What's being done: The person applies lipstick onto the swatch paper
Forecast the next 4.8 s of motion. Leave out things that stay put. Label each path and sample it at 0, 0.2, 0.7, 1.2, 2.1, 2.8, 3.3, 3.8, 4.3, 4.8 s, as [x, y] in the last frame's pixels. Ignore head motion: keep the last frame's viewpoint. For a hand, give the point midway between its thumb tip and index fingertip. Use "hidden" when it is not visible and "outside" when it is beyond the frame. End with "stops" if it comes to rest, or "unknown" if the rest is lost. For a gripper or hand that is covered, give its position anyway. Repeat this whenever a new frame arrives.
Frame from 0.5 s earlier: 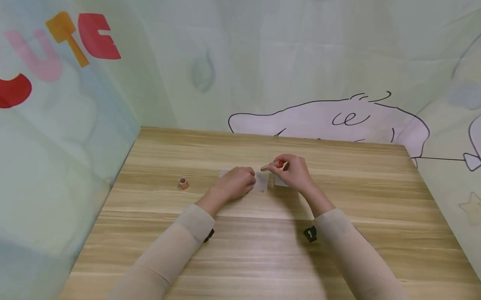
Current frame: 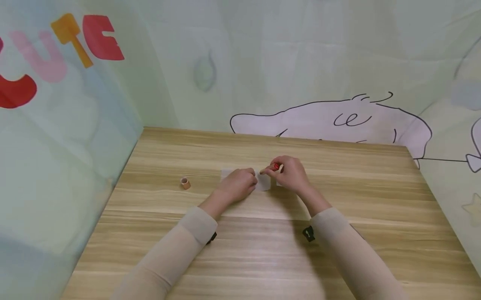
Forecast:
rose-gold lipstick tube: [272, 168] [271, 169] [269, 169] [270, 174] [291, 163] [298, 165] [300, 167] [300, 168] [297, 169] [296, 171]
left hand: [247, 185] [246, 185] [246, 185] [247, 185] [257, 179] [267, 181] [271, 180] stops
right hand: [259, 172] [257, 171] [256, 173] [256, 179] [274, 165] [282, 166] [285, 167] [285, 170] [283, 171] [281, 173]

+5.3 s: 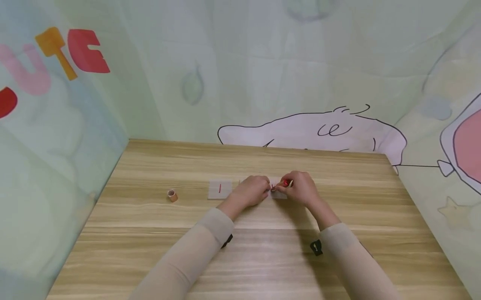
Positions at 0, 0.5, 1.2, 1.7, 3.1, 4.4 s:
rose-gold lipstick tube: [283, 184] [286, 181] [284, 178] [278, 177] [264, 183] [263, 182]
left hand: [259, 191] [256, 190] [256, 182] [257, 178] [248, 188] [248, 187]
right hand: [270, 187] [272, 184] [268, 180] [265, 177] [254, 185] [254, 182]

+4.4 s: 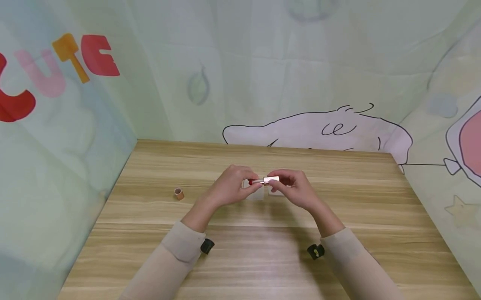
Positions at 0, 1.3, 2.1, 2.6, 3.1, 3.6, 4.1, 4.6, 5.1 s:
left hand: [252, 185] [251, 184] [237, 184] [211, 183] [191, 187] [179, 189] [175, 193] [175, 194] [182, 189]

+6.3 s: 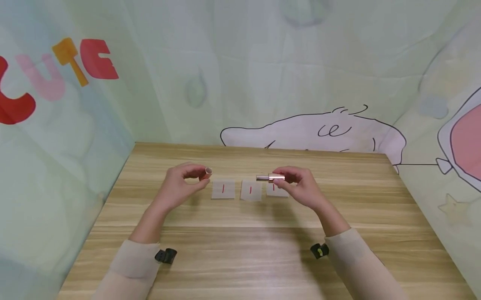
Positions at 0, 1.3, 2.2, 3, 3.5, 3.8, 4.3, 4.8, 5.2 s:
rose-gold lipstick tube: [271, 178] [268, 174] [261, 178] [261, 182] [263, 183] [262, 183] [268, 183] [283, 183] [291, 187]
rose-gold lipstick cap: [205, 172] [233, 175] [245, 180] [246, 181] [254, 178] [257, 176] [266, 176] [283, 177] [292, 182]
left hand: [202, 176] [226, 178] [238, 183] [238, 183] [246, 180] [252, 180] [260, 179] [276, 179] [285, 183]
right hand: [263, 179] [260, 175] [249, 179] [248, 184] [248, 185] [249, 187] [253, 186] [267, 185] [277, 189]

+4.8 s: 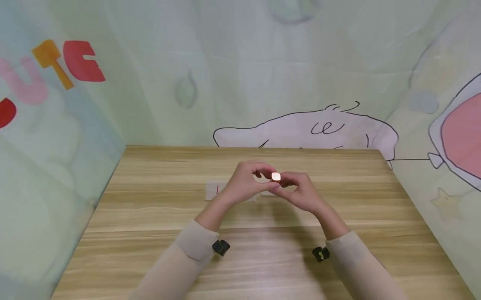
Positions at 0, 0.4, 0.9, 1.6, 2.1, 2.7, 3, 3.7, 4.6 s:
rose-gold lipstick tube: [276, 182] [284, 186] [289, 189] [295, 189] [297, 189] [298, 190] [299, 191] [299, 192] [295, 196]
rose-gold lipstick cap: [276, 177] [285, 181] [290, 183] [296, 184] [298, 184] [299, 186] stops
left hand: [269, 179] [278, 183] [283, 186] [289, 185] [291, 185] [291, 187] [292, 188] [292, 187] [267, 178]
right hand: [261, 186] [270, 189] [275, 191] [282, 189] [285, 189] [285, 191] [286, 193] [286, 193] [284, 180]

